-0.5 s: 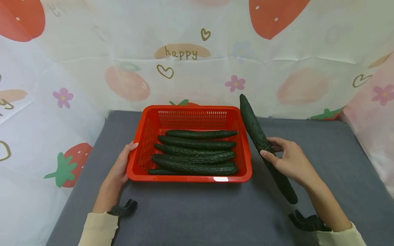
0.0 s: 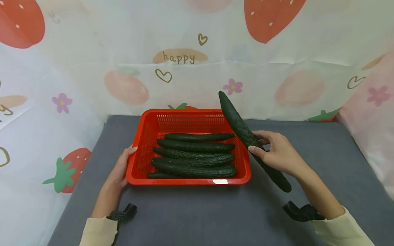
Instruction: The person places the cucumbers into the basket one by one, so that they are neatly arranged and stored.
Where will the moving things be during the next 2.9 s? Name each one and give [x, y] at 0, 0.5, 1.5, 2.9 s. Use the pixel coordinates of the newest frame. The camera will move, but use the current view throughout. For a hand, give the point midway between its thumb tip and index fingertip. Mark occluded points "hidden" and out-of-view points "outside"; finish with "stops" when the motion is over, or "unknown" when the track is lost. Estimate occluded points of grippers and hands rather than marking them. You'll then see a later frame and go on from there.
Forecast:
long dark green cucumber: [251, 143] [234, 134] [204, 134] [197, 151]
right hand: [244, 139] [228, 133] [199, 132] [226, 131]

